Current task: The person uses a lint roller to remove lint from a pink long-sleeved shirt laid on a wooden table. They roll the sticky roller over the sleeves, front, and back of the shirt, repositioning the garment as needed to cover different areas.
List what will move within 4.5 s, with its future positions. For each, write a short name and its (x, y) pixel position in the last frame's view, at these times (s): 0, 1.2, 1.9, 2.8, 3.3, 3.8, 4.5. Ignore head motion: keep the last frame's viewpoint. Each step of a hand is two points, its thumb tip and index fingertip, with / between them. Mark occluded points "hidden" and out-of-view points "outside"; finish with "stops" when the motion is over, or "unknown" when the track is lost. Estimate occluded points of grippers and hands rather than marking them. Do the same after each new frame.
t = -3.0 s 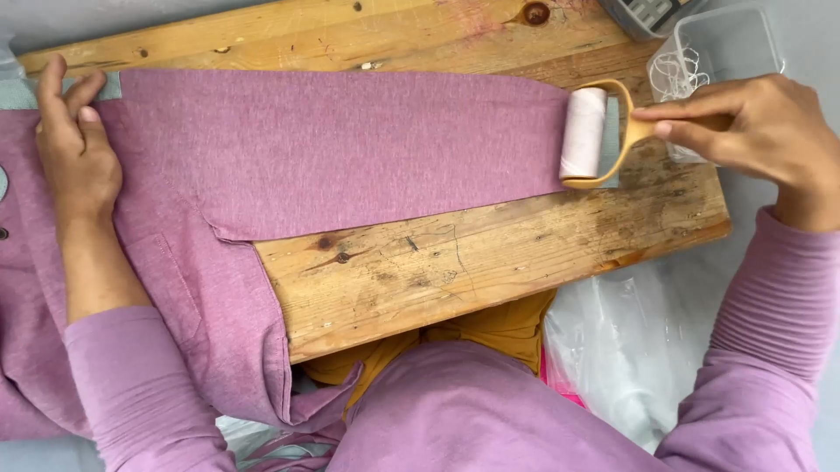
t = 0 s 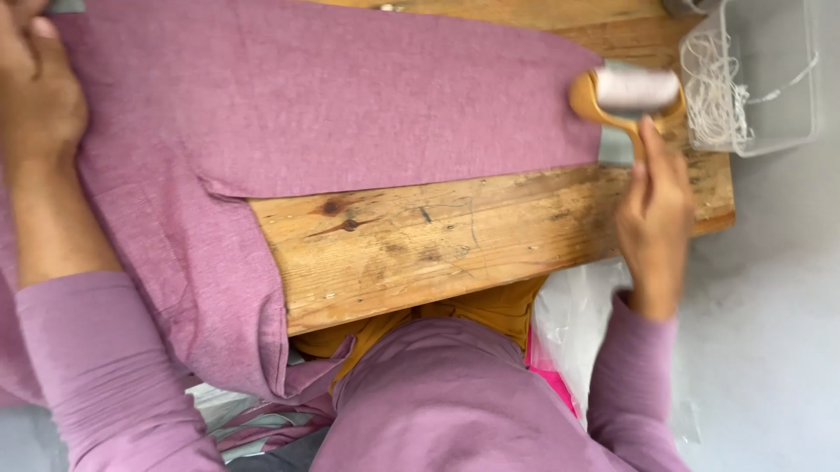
yellow lint roller: (635, 108) (776, 38) outside stops
pink long-sleeved shirt: (197, 170) (186, 188) (294, 259) (467, 314) (524, 326) (563, 195) (561, 173)
left hand: (33, 21)/outside (75, 21)/outside (526, 242)/(530, 231) (418, 328)/(428, 318) (310, 387)/(319, 364) (87, 243)/(120, 210) (28, 117)/outside
right hand: (644, 166)/(648, 120) (777, 88)/(780, 69) (578, 213)/(533, 130) (611, 331)/(642, 238) (824, 336)/(803, 341) outside (480, 255)/(481, 222)

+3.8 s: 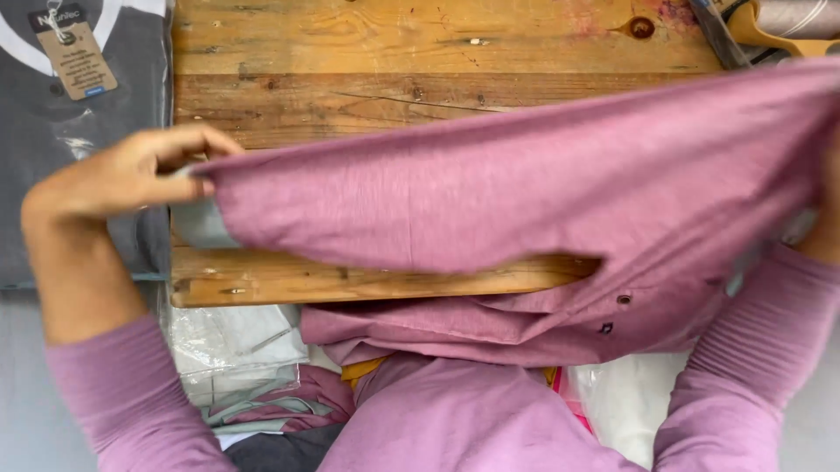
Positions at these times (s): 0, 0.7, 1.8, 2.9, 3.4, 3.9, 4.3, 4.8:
yellow lint roller: (791, 29) (791, 29) (510, 56) (228, 120) (312, 113) (241, 92) (402, 126) (312, 96)
pink long-sleeved shirt: (604, 223) (603, 193) (541, 197) (478, 173) (480, 168) (481, 163) (492, 200) (548, 168)
left hand: (209, 186)/(236, 168) (189, 92)/(173, 61) (145, 82)/(151, 65) (165, 102)/(170, 85) unknown
right hand: (839, 59)/(816, 55) (518, 260)/(523, 230) (579, 107)/(585, 65) (287, 124)/(258, 100) (368, 106)/(352, 84) (295, 99)/(283, 75) (476, 144)/(464, 115) (365, 105)/(349, 83)

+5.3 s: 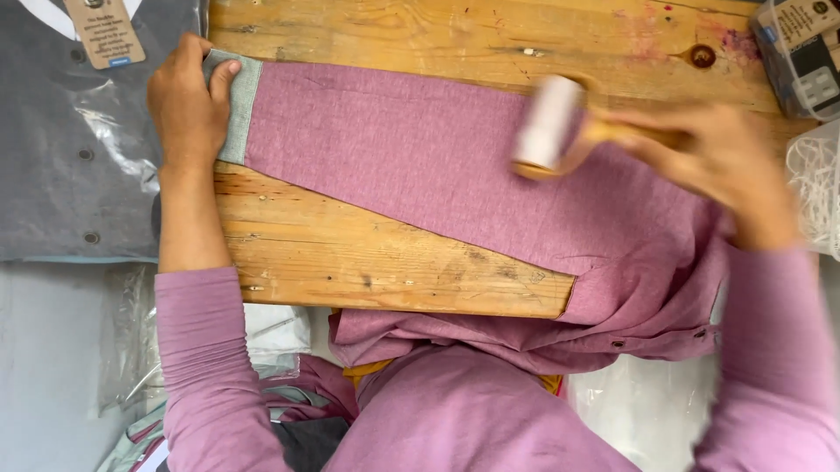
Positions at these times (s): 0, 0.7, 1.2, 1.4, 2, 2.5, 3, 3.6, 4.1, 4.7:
yellow lint roller: (575, 128) (675, 209) (343, 154) (540, 220) (449, 170) (516, 208) (622, 244) (622, 160) (556, 136) (460, 142)
pink long-sleeved shirt: (617, 236) (593, 253) (604, 248) (592, 279) (643, 248) (628, 291) (635, 303) (630, 262) (639, 272) (601, 286)
left hand: (235, 60)/(209, 60) (232, 62)/(206, 66) (230, 53)/(202, 58) (229, 52)/(198, 57) (227, 54)/(200, 60) (222, 49)/(195, 56) (222, 52)/(194, 55) (219, 52)/(193, 58) (216, 54)/(191, 58) (194, 59)/(188, 54)
right hand: (611, 148)/(599, 116) (724, 231)/(701, 198) (384, 177)/(364, 149) (577, 244)/(558, 210) (490, 195)/(471, 167) (561, 226)/(537, 198) (661, 266)/(639, 233) (671, 175)/(645, 151) (595, 156)/(577, 129) (493, 158)/(472, 129)

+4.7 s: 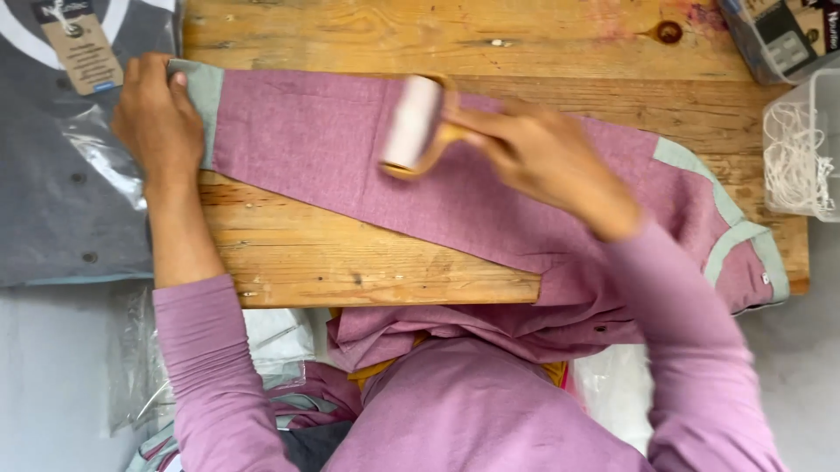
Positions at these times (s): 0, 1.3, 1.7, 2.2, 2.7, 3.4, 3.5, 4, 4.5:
yellow lint roller: (432, 128) (463, 196) (471, 185) (630, 157) (617, 169) (306, 122) (390, 150) (420, 144) (656, 177)
pink long-sleeved shirt: (577, 256) (579, 286) (576, 289) (578, 258) (577, 259) (596, 227) (614, 229) (561, 249) (578, 255)
left hand: (173, 73)/(167, 68) (170, 58)/(159, 61) (168, 62)/(160, 59) (169, 61)/(158, 62) (166, 59)/(153, 57) (166, 55)/(152, 53) (167, 53)/(149, 49) (155, 49)/(141, 40) (162, 47)/(144, 31)
right hand: (465, 141)/(443, 115) (507, 220)/(477, 192) (507, 209)/(478, 184) (674, 168)/(649, 143) (671, 193)/(648, 161) (350, 145)/(326, 119) (431, 173)/(407, 146) (460, 147)/(433, 132) (714, 195)/(692, 167)

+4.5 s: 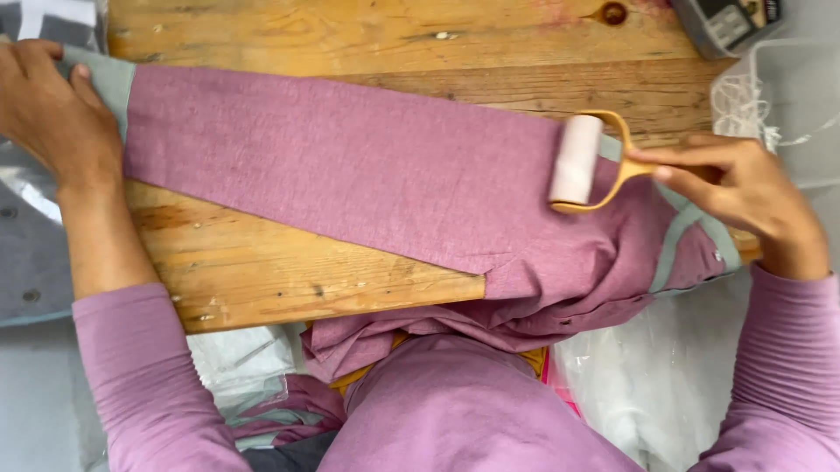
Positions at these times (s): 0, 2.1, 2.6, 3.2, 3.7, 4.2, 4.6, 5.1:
yellow lint roller: (601, 163) (614, 24) (614, 24) (614, 24) (614, 24) (614, 24) (614, 24) outside
pink long-sleeved shirt: (545, 243) (433, 206) (421, 196) (416, 187) (427, 208) (444, 188) (436, 185) (436, 188)
left hand: (81, 73)/(56, 58) (40, 23)/(19, 18) (125, 181)/(117, 167) (335, 320)/(332, 315) (276, 291)/(260, 266) (315, 214)/(276, 157) (226, 52)/(196, 21) (206, 42)/(184, 48)

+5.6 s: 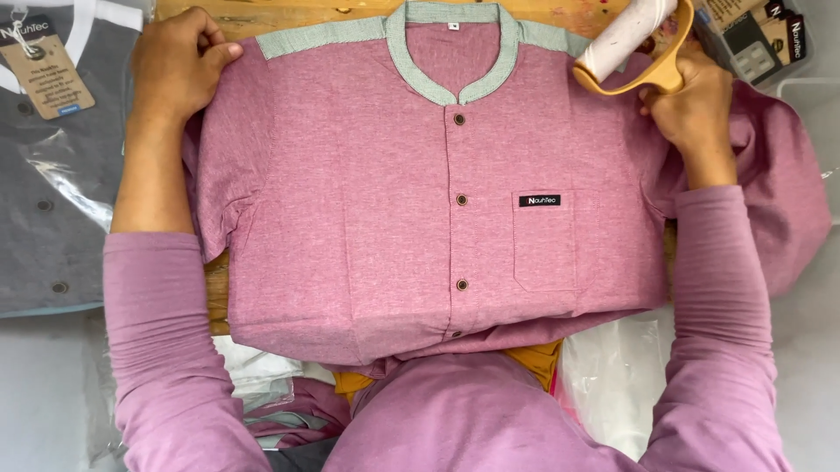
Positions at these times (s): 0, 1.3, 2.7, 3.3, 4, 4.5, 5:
yellow lint roller: (646, 52) (305, 4) (475, 29) (547, 40) (559, 53) (538, 65) (518, 77)
pink long-sleeved shirt: (453, 203) (438, 195) (443, 185) (448, 183) stops
left hand: (239, 48)/(220, 52) (239, 24)/(247, 2) (250, 26)/(262, 6) (262, 23)/(265, 1) (262, 35)/outside (262, 33)/(258, 22) (265, 31)/(259, 23)
right hand: (645, 94)/(652, 92) (339, 41)/(323, 7) (503, 38)/(486, 20) (572, 56)/(555, 39) (573, 97)/(566, 74) (576, 57)/(570, 39) (560, 83)/(551, 57)

